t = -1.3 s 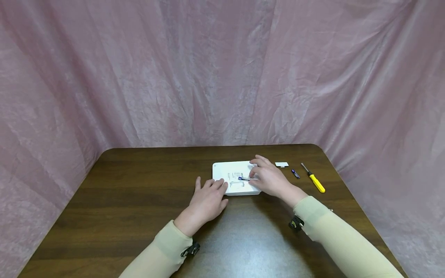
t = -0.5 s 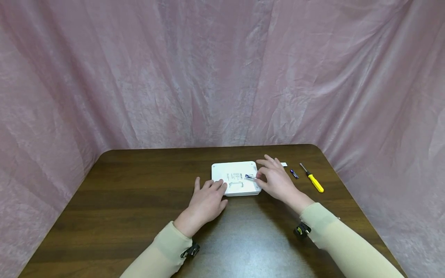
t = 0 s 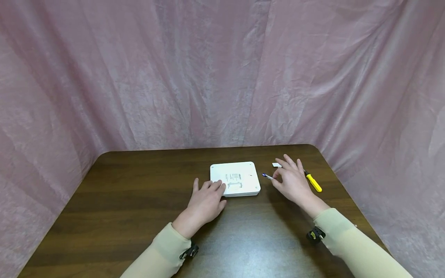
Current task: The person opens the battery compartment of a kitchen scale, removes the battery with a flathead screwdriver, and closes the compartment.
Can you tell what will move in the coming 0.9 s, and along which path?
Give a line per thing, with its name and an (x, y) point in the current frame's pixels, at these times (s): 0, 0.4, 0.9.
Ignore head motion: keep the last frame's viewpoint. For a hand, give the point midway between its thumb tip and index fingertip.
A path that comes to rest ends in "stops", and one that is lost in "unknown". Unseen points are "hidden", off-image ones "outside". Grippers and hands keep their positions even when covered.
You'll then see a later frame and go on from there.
small purple and silver battery: (268, 177) (283, 176) (289, 176)
right hand: (271, 180) (287, 180) (293, 181)

